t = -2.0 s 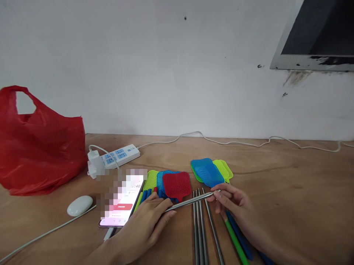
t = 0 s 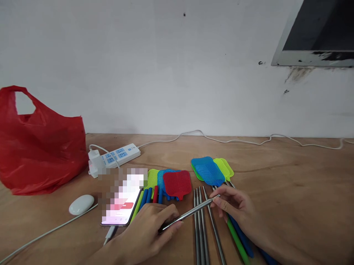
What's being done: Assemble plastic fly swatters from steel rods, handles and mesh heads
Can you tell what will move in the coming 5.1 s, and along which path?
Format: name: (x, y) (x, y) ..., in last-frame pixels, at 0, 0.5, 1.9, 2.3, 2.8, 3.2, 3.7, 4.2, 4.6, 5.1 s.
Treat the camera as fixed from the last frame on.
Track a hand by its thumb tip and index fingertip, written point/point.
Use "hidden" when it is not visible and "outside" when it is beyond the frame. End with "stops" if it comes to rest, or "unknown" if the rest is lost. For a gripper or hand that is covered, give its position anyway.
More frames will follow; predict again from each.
steel rod: (190, 213) (181, 208) (195, 226) stops
blue mesh swatter head: (211, 173) (211, 173) (211, 173) (211, 173) (210, 156) (229, 160) (234, 163) (233, 166) (243, 173) (247, 185)
steel rod: hidden hidden (232, 205) (232, 205) (244, 204) (216, 204) (210, 203) (203, 210) (202, 209) (196, 207)
blue plastic handle: (261, 250) (261, 250) (261, 250) (261, 250) (269, 235) (210, 233) (198, 225) (188, 232) (180, 227) (174, 220)
left hand: (179, 221)/(174, 229) (174, 221)/(163, 235) (178, 251)/(199, 242) (177, 255)/(200, 244) (178, 256)/(200, 246) (177, 256)/(201, 246) (182, 242)/(194, 244) (186, 246)/(173, 247) (183, 231)/(171, 240) (180, 221)/(177, 231)
right hand: (213, 196)/(210, 198) (222, 182)/(216, 183) (228, 190)/(229, 193) (226, 192)/(231, 198) (223, 175)/(225, 184) (221, 177)/(219, 186) (222, 177)/(218, 182) (221, 189)/(213, 188) (221, 192)/(217, 189) (215, 195)/(211, 194)

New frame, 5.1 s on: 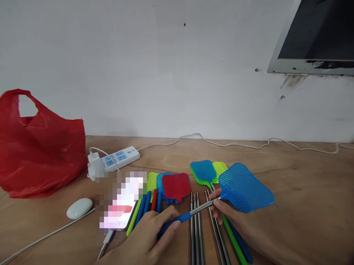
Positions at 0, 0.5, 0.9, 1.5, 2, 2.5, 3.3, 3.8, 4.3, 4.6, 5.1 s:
blue mesh swatter head: (245, 188) (240, 190) (240, 196) (247, 177) (243, 174) (244, 176) (254, 200) (251, 194) (243, 182) (245, 178) (228, 156)
steel rod: (195, 211) (191, 216) (191, 228) (199, 214) (197, 206) (196, 199) (195, 223) (199, 219) (194, 213) (198, 212) (223, 220)
blue plastic handle: (173, 224) (171, 228) (168, 241) (167, 237) (166, 227) (163, 217) (173, 233) (178, 231) (171, 228) (176, 232) (151, 210)
left hand: (179, 225)/(176, 235) (182, 226)/(177, 236) (189, 232)/(184, 242) (185, 228)/(172, 245) (182, 221)/(177, 234) (174, 217)/(177, 217) (185, 230)/(185, 238) (186, 233)/(183, 244) (185, 225)/(179, 242) (185, 217)/(173, 243) (158, 203)/(152, 210)
right hand: (214, 198)/(210, 198) (213, 199)/(209, 199) (209, 210)/(206, 211) (222, 190)/(220, 190) (230, 180)/(222, 186) (227, 182)/(228, 192) (211, 211)/(206, 211) (217, 203)/(213, 208) (209, 200)/(201, 201) (214, 195)/(208, 201) (220, 184)/(219, 198)

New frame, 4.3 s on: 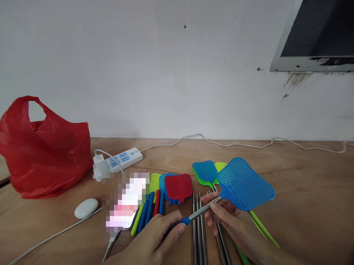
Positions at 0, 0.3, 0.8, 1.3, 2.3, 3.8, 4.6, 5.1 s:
blue mesh swatter head: (245, 184) (247, 180) (229, 157) (224, 162) (194, 181) (174, 181) (175, 190) (176, 185)
steel rod: (196, 214) (200, 214) (225, 221) (227, 226) (243, 232) (249, 226) (250, 226) (245, 226)
blue plastic handle: (174, 228) (179, 232) (154, 210) (153, 211) hidden (151, 220) stops
left hand: (187, 226)/(182, 242) (187, 218)/(176, 243) (161, 203)/(155, 211) (158, 193)/(148, 207) (165, 187)/(168, 178) (166, 180)/(166, 173) (168, 182)/(168, 176) (175, 201)/(181, 185)
right hand: (211, 202)/(203, 202) (216, 196)/(210, 202) (222, 186)/(222, 199) (220, 186)/(221, 201) (214, 202)/(227, 221) (226, 182)/(242, 207) (232, 179)/(249, 202) (231, 181)/(245, 199)

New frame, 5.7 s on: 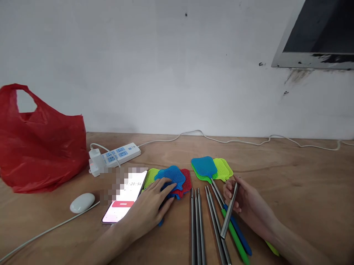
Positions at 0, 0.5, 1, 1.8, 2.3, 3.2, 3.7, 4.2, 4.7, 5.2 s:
steel rod: (230, 210) (227, 209) (228, 208) (220, 211) (206, 222) stops
left hand: (172, 197)/(179, 186) (166, 192)/(174, 186) (157, 195)/(174, 191) (177, 226)/(185, 231) (181, 235)/(190, 236) (185, 254)/(197, 231) (181, 237)/(199, 232) outside/(195, 242) outside/(194, 245) outside/(195, 246)
right hand: (230, 175)/(230, 189) (228, 175)/(229, 191) (228, 174)/(229, 190) (211, 191)/(214, 178) (211, 197)/(208, 197) (217, 214)/(215, 213) outside/(225, 232) outside/(222, 244) outside/(218, 245) outside/(222, 247)

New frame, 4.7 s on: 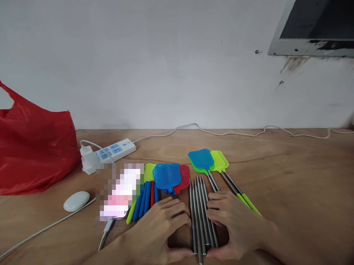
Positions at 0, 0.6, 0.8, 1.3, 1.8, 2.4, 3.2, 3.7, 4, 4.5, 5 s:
blue swatter head on steel rod: (201, 159) (201, 159) (201, 159) (201, 159) (201, 159) (204, 144) (234, 160) (237, 169) (236, 180) (242, 167) (243, 167)
blue plastic handle: (233, 220) (233, 220) (233, 220) (233, 220) (233, 220) (250, 213) (182, 215) (172, 218) (170, 218) (166, 219) (165, 220)
left hand: (194, 260)/(191, 234) (198, 261)/(191, 235) (196, 259)/(192, 234) (196, 258)/(190, 235) (186, 232)/(186, 232) (181, 212)/(179, 219) (188, 214)/(181, 220) (187, 211)/(179, 221) (188, 213)/(183, 224) (184, 210)/(175, 225) (184, 212)/(174, 226)
right hand: (207, 258)/(214, 232) (208, 255)/(217, 234) (207, 254)/(215, 232) (209, 207)/(216, 210) (219, 186)/(222, 190) (220, 169)/(221, 173) (215, 177)/(209, 179) (213, 185)/(212, 186) (208, 196)/(207, 196) (219, 179)/(218, 179) (218, 181)/(217, 183)

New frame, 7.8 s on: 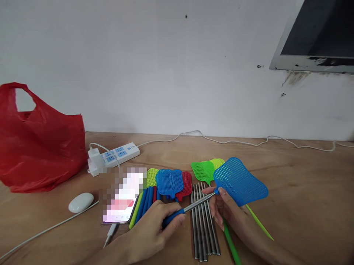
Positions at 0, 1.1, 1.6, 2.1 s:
blue swatter head on steel rod: (240, 182) (242, 158) (224, 161) (209, 162)
blue plastic handle: (170, 219) (171, 212) (151, 212) (155, 212)
left hand: (185, 214)/(176, 229) (184, 208)/(174, 222) (160, 188)/(159, 182) (158, 190)/(160, 185)
right hand: (220, 188)/(205, 194) (234, 176)/(231, 186) (222, 181)/(223, 198) (223, 182)/(223, 200)

